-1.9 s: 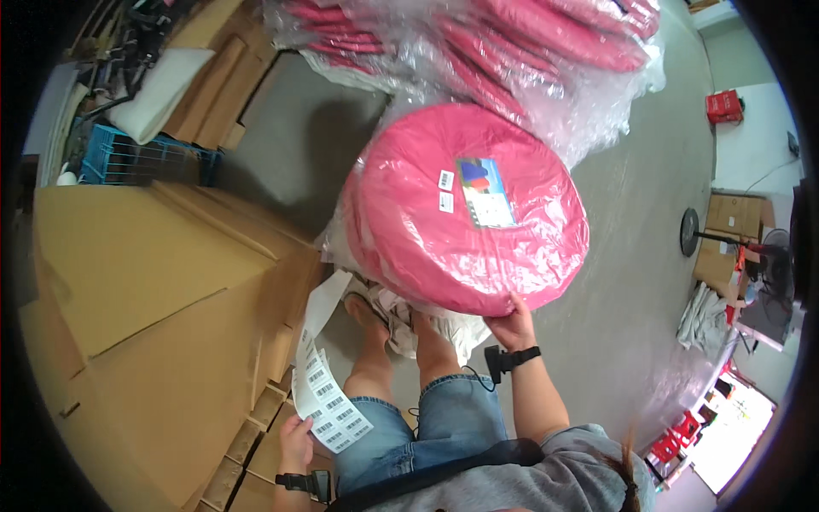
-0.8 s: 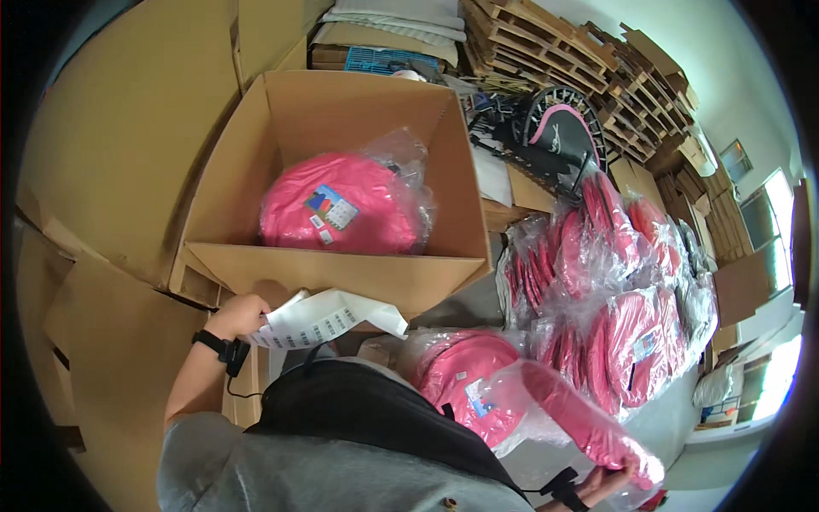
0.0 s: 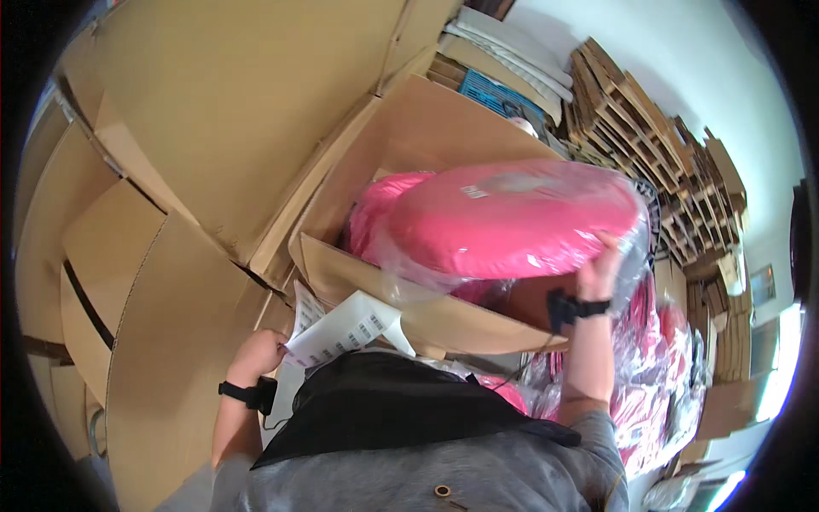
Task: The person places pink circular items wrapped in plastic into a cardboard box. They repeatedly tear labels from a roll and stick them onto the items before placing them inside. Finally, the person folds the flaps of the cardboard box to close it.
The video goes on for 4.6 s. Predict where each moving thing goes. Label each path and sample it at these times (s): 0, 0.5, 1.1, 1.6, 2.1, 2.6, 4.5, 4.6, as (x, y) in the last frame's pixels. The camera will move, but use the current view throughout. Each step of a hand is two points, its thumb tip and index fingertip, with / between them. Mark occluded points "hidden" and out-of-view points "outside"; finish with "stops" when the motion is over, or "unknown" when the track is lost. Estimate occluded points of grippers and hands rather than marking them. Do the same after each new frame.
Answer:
strip of barcode labels: (343, 328) (343, 336) (450, 367) (547, 446) (547, 454) (548, 447) (384, 405) (384, 405)
pink disc in plastic wrap: (512, 220) (435, 231) (459, 245) stops
left hand: (286, 352)/(284, 348) (279, 368)/(279, 365) (435, 360)/(435, 354) (542, 436)/(544, 429) (540, 446)/(538, 442) (535, 456)/(531, 449) (377, 408)/(374, 409) (377, 409)/(374, 410)
right hand: (597, 235)/(597, 222) (484, 257)/(477, 261) (546, 376)/(538, 367) (559, 443)/(569, 429) (568, 457)/(585, 450) (547, 458)/(552, 455) (477, 421)/(478, 420) (477, 421)/(478, 420)

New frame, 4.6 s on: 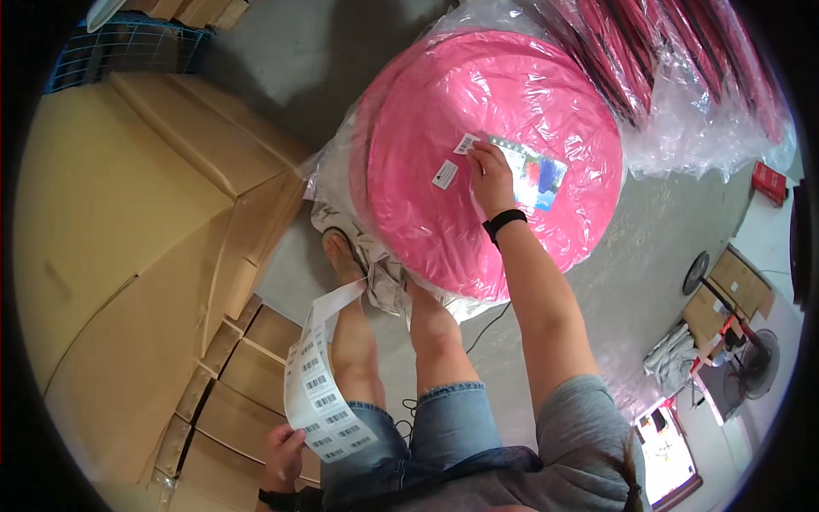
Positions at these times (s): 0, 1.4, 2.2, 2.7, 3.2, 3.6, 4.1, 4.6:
strip of barcode labels: (316, 384) (310, 385) (307, 400) (294, 473) (258, 494) (241, 493) (254, 488) (276, 496)
pink disc in plastic wrap: (493, 160) (493, 165) (550, 176) (689, 243) (733, 350) hidden hidden (100, 307)
left hand: (301, 432)/(307, 424) (296, 430)/(300, 423) (291, 435)/(292, 429) (296, 493)/(289, 481) (269, 506)/(267, 503) (250, 503)/(249, 497) (291, 506)/(291, 504) outside/(299, 510)
right hand: (472, 156)/(472, 152) (445, 251)/(437, 265) (564, 285)/(548, 273) (713, 297)/(717, 279) unknown

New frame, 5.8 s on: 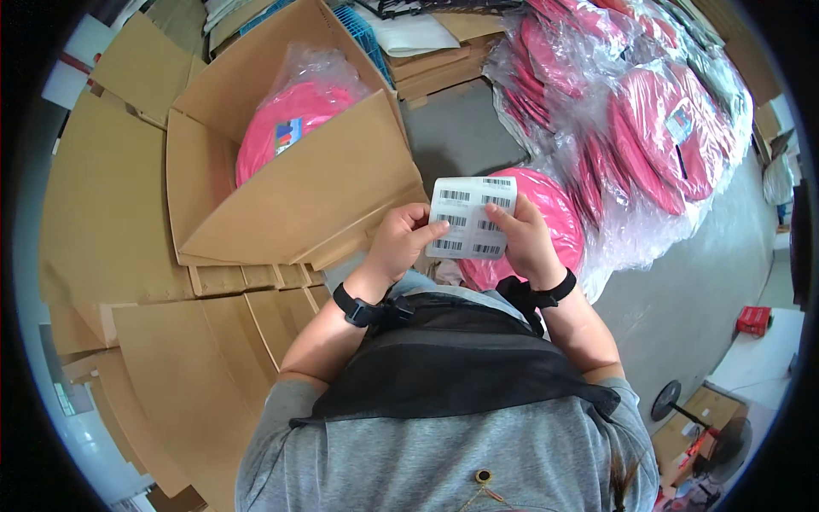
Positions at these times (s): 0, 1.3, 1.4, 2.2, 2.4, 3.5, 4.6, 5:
strip of barcode labels: (471, 218) (453, 253) (431, 266) (398, 295) (402, 292) (395, 280) (392, 263) (399, 261)
pink disc in plastic wrap: (544, 224) (544, 224) (544, 224) (544, 224) (544, 224) (544, 224) (519, 245) (536, 247)
small barcode sticker: hidden (506, 201) (531, 217) (513, 199) (511, 199) (509, 201) (536, 205) (536, 205)
left hand: (446, 226)/(452, 218) (433, 268)/(434, 267) (408, 290)/(410, 288) (382, 316)/(386, 317) (383, 315)/(387, 315) (377, 317)/(380, 319) (360, 307)/(362, 308) (366, 305)/(368, 304)
right hand: (491, 204)/(483, 192) (513, 218)/(509, 220) (539, 231)/(536, 231) (513, 216)/(514, 213) (512, 217)/(512, 214) (495, 226)/(512, 213) (499, 281)/(491, 277) (539, 280)/(533, 276)

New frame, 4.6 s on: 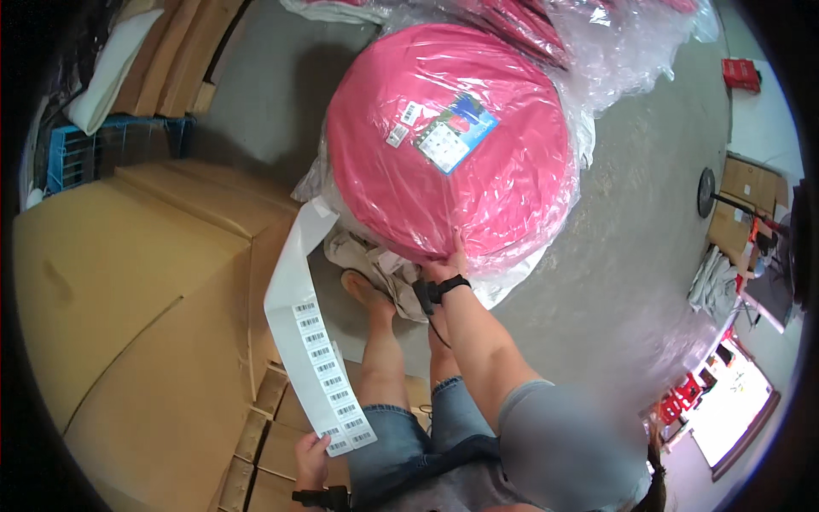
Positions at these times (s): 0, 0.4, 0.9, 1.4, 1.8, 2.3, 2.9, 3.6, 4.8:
strip of barcode labels: (311, 339) (313, 340) (298, 339) (310, 393) (307, 397) (313, 413) (365, 426) (267, 483) outside
pink disc in plastic wrap: (448, 141) (480, 134) (583, 109) (691, 174) hidden (90, 438) (160, 327) (132, 327) (132, 327)
left hand: (326, 436)/(330, 428) (328, 433)/(331, 426) (329, 423)/(324, 420) (333, 437)/(330, 432) (323, 428)/(322, 424) (355, 439)/(355, 435) (391, 447)/(389, 443) (260, 489)/(258, 476) (409, 500)/(398, 486)
right hand: (458, 230)/(444, 227) (519, 205)/(504, 199) (665, 134)/(649, 121) (767, 169)/(754, 157) unknown

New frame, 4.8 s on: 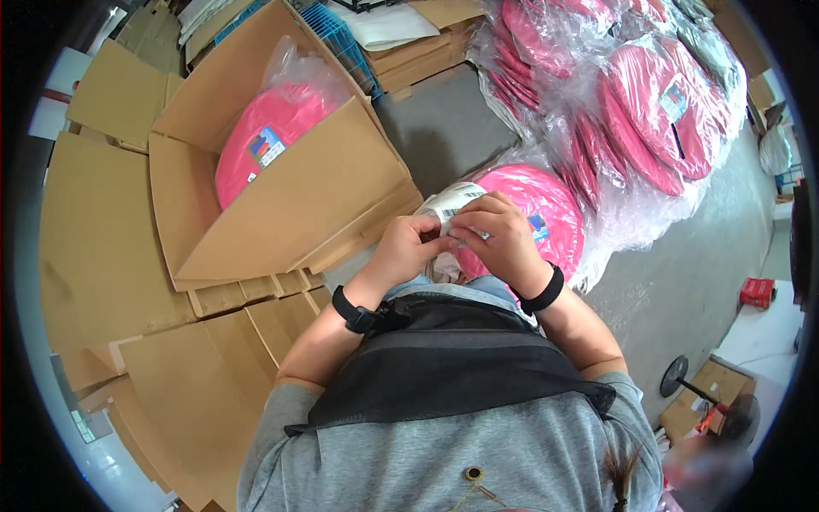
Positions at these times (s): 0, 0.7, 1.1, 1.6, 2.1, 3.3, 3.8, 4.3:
strip of barcode labels: (452, 207) (456, 228) (415, 268) (403, 298) (405, 293) (405, 289) (400, 285) (409, 278)
pink disc in plastic wrap: (535, 220) (535, 220) (535, 220) (535, 220) (535, 220) (535, 220) (516, 234) (538, 241)
small barcode sticker: hidden (484, 211) (520, 223) (511, 212) stops
left hand: (451, 243)/(449, 239) (437, 251)/(436, 253) (392, 304)/(395, 303) (382, 322)/(385, 322) (388, 319)/(390, 319) (383, 313)/(384, 316) (372, 309)/(374, 310) (379, 303)/(381, 303)
right hand: (463, 231)/(462, 223) (499, 201)/(495, 202) (526, 218)/(525, 218) (511, 210)/(512, 207) (507, 214)/(508, 211) (485, 249)/(500, 235) (492, 289)/(483, 285) (531, 300)/(529, 294)

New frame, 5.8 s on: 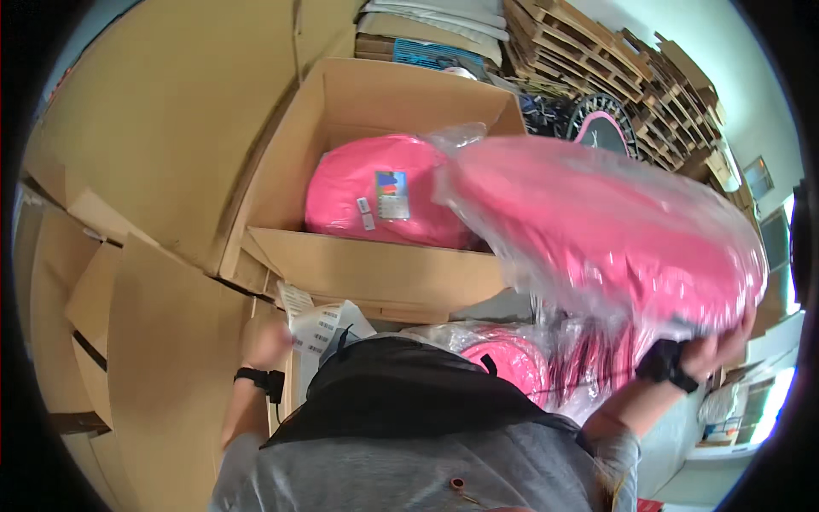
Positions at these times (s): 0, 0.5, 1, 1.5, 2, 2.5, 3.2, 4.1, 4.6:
strip of barcode labels: (326, 326) (297, 337) (303, 343) (300, 350) (348, 318) (520, 330) (550, 358) (533, 362) (504, 380)
pink disc in plastic wrap: (601, 233) (404, 90) (380, 154) (399, 185) stops
left hand: (292, 341)/(291, 342) (276, 375)/(273, 376) (277, 376)/(276, 376) (277, 374)/(276, 376) (334, 328)/(337, 324) (494, 325)/(498, 336) (535, 352)/(530, 360) (538, 364)/(530, 366) (500, 366)/(497, 371)
right hand: (726, 315)/(741, 294) (507, 86)/(504, 74) (413, 183)/(404, 177) (419, 207)/(414, 212) (457, 261)/(450, 260) (529, 339)/(520, 332) (545, 381)/(551, 374) (545, 371)/(546, 369) (530, 370)/(527, 369)

